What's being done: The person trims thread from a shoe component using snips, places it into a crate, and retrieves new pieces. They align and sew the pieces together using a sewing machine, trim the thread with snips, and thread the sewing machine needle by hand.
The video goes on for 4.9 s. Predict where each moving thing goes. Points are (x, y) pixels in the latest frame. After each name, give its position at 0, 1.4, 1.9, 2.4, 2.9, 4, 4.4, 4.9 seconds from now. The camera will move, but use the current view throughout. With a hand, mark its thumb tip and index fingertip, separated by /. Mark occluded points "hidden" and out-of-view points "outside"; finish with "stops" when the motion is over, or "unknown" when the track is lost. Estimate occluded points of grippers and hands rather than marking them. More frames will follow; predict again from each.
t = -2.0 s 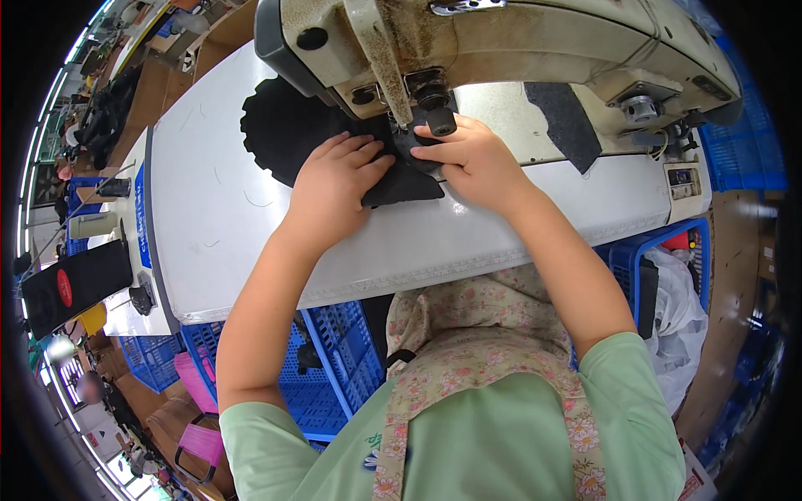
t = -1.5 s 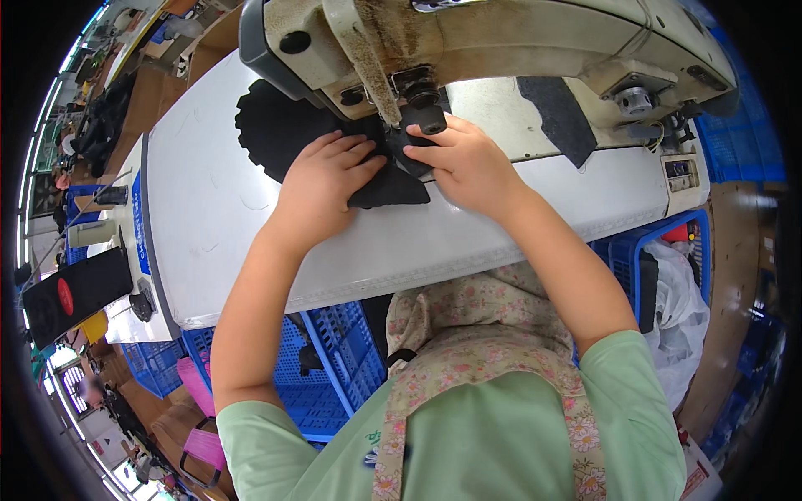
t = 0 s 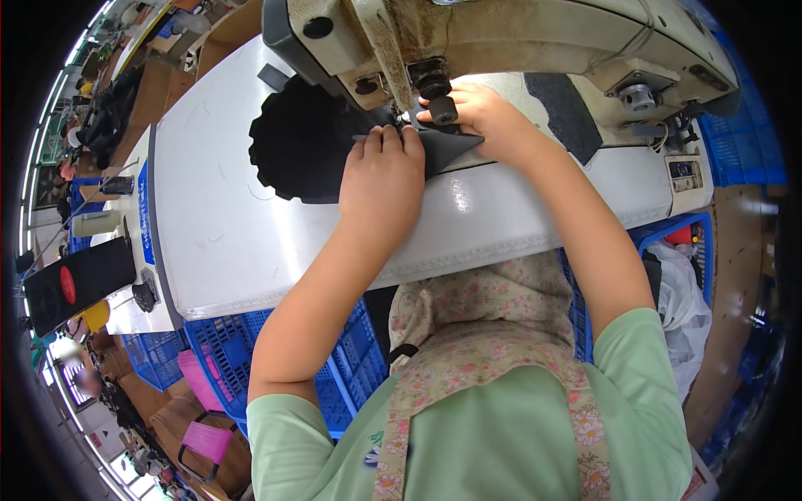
black shoe upper: (332, 144) (330, 142) (325, 133) (319, 123) (310, 109) (340, 143) (337, 142) (332, 137)
left hand: (401, 164)/(405, 127) (392, 172)/(400, 134) (372, 175)/(397, 135) (365, 166)/(392, 126) (351, 151)/(382, 115) (404, 191)/(407, 165) (401, 191)/(406, 168) (392, 187)/(400, 161)
right hand: (466, 131)/(424, 115) (459, 126)/(432, 122) (459, 136)/(433, 130) (458, 134)/(429, 125) (459, 132)/(428, 122) (455, 171)/(432, 145) (456, 171)/(431, 147) (448, 173)/(421, 145)

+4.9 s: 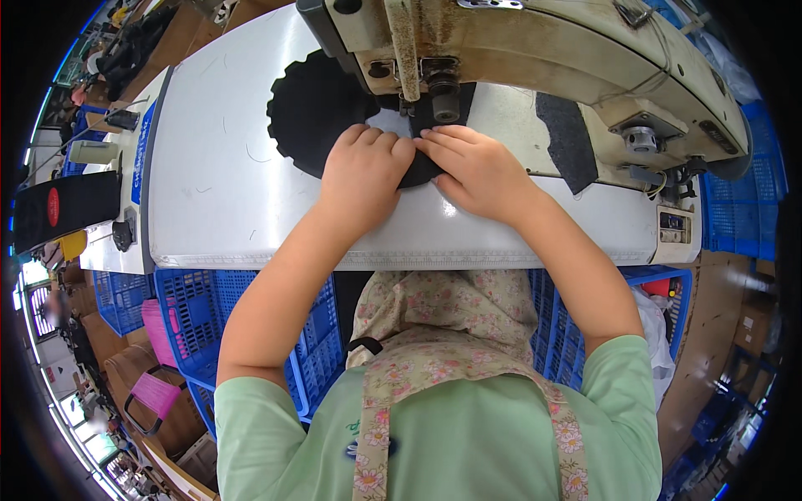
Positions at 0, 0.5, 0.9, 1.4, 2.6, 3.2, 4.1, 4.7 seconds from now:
black shoe upper: (338, 115) (335, 110) (333, 102) (328, 96) (335, 95) (421, 121) (420, 131) (425, 128)
left hand: (385, 177)/(398, 153) (384, 167)/(395, 148) (389, 148)/(396, 137) (377, 147)/(392, 120) (402, 148)/(408, 136) (387, 152)/(387, 144) (384, 153)/(396, 129) (396, 152)/(405, 130)
right hand: (442, 174)/(422, 142) (438, 173)/(422, 139) (435, 164)/(420, 126) (433, 163)/(423, 120) (479, 100)/(465, 91) (485, 140)/(458, 114) (480, 159)/(439, 127) (482, 140)/(449, 117)

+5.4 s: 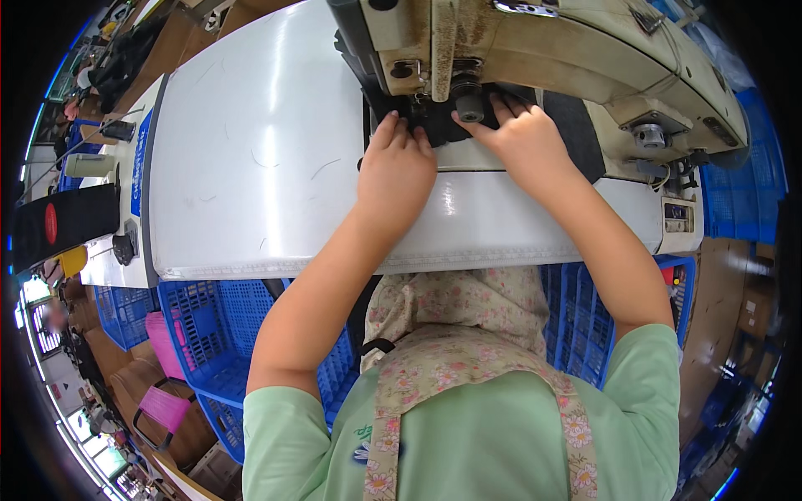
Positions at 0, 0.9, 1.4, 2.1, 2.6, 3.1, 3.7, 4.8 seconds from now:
black shoe upper: (435, 121) (435, 122) (433, 125) (433, 122) (431, 113) (436, 105) (489, 97) (482, 94)
left hand: (412, 149)/(416, 130) (403, 148)/(407, 128) (391, 148)/(404, 125) (387, 146)/(404, 132) (386, 127)/(400, 114) (386, 116)/(398, 107) (383, 110)/(395, 104) (381, 107)/(391, 102)
right hand: (500, 130)/(458, 113) (496, 146)/(456, 122) (485, 154)/(453, 127) (483, 154)/(453, 127) (474, 145)/(453, 124) (471, 140)/(443, 117) (466, 136)/(444, 115) (458, 138)/(446, 122)

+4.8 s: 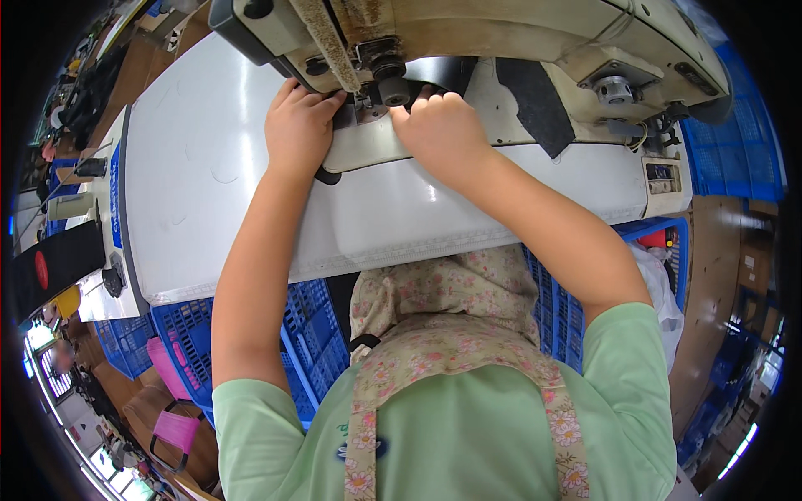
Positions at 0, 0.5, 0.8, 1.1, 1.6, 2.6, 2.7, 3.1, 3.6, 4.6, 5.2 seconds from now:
black shoe upper: (432, 74) (432, 74) (433, 73) (433, 72) (289, 62) (273, 68) (266, 65) (250, 66) (241, 72) hidden (234, 84)
black thread snips: (662, 179) (662, 179) (662, 179) (662, 179) (662, 179) (662, 179) (662, 179) (662, 179) (662, 179) (656, 175) (569, 169)
left hand: (329, 104)/(339, 97) (327, 105)/(340, 96) (326, 105)/(342, 93) (327, 104)/(342, 92) (321, 108)/(331, 89) (308, 120)/(311, 100) (302, 118)/(306, 98) (294, 113)/(297, 96) (285, 115)/(292, 91) unknown
right hand: (413, 122)/(399, 108) (414, 124)/(394, 101) (415, 124)/(395, 101) (416, 122)/(395, 99) (424, 89)/(405, 82) (430, 90)/(427, 84) (429, 90)/(425, 84) (429, 92)/(427, 85) (428, 91)/(425, 84) (663, 183)/(660, 169) (571, 177)/(567, 158)

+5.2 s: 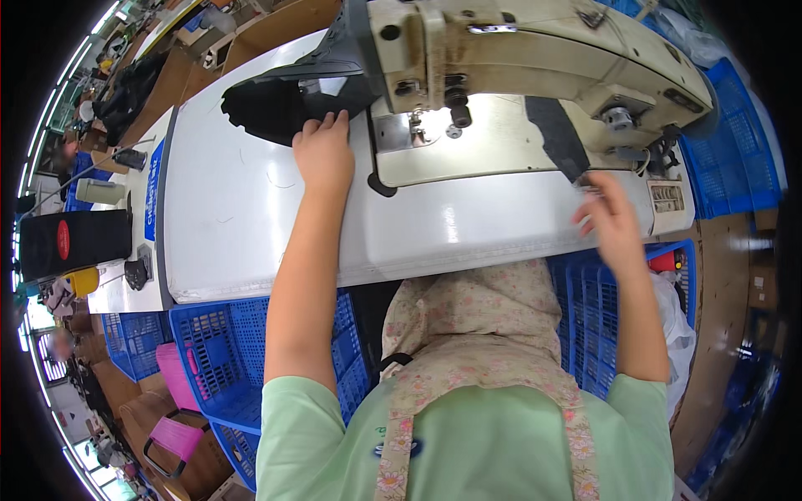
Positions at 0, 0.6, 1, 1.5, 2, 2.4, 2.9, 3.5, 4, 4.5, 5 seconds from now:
black shoe upper: (294, 100) (303, 94) (302, 96) (303, 94) (276, 111) (271, 134) (280, 188) (286, 235) (273, 245) (279, 275) (274, 277)
black thread snips: (586, 188) (372, 124) (370, 116) (369, 115) (377, 154) (321, 133) (218, 161) (200, 227) (253, 313) (246, 240) (245, 238)
left hand: (340, 134)/(343, 111) (342, 133)/(348, 111) (344, 131)/(350, 111) (348, 130)/(352, 111) (324, 135)/(329, 116) (262, 199)/(263, 173) (242, 237)/(244, 214) (248, 275)/(241, 269) (298, 325)/(284, 273) (314, 310)/(289, 258) unknown
right hand: (588, 197)/(584, 181) (388, 145)/(394, 117) (387, 132)/(395, 111) (385, 128)/(393, 121) (392, 172)/(396, 145) (329, 150)/(333, 136) (253, 158)/(246, 155) (243, 209)/(238, 200) (298, 294)/(263, 268) (289, 236)/(297, 207) (293, 240)/(294, 213)

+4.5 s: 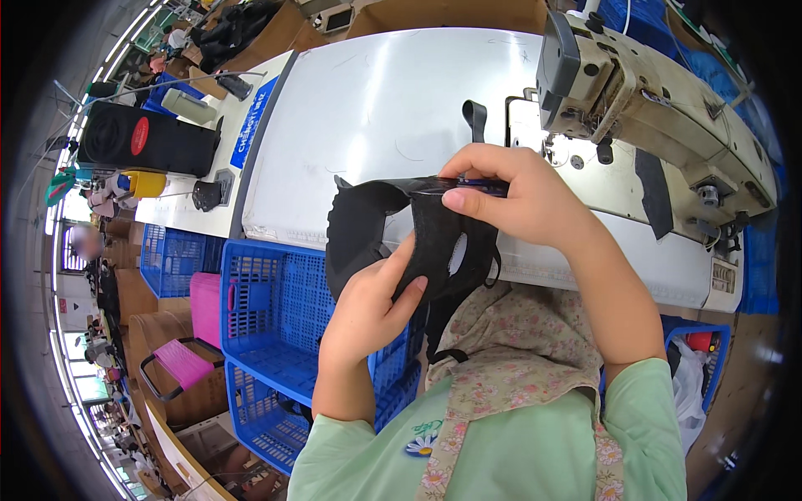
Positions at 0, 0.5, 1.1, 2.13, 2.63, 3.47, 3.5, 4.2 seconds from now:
black shoe upper: (407, 238) (404, 238) (405, 235) (374, 232) (355, 19) hidden hidden hidden
black thread snips: (461, 187) (451, 185) (452, 172) (429, 176) (570, 267) (611, 238) stops
right hand: (446, 204)/(450, 181) (442, 209)/(441, 186) (443, 196)/(442, 172) (490, 201)/(458, 168) (569, 276)/(573, 250) (608, 241)/(614, 227) (607, 241)/(613, 227) (609, 248)/(613, 232)

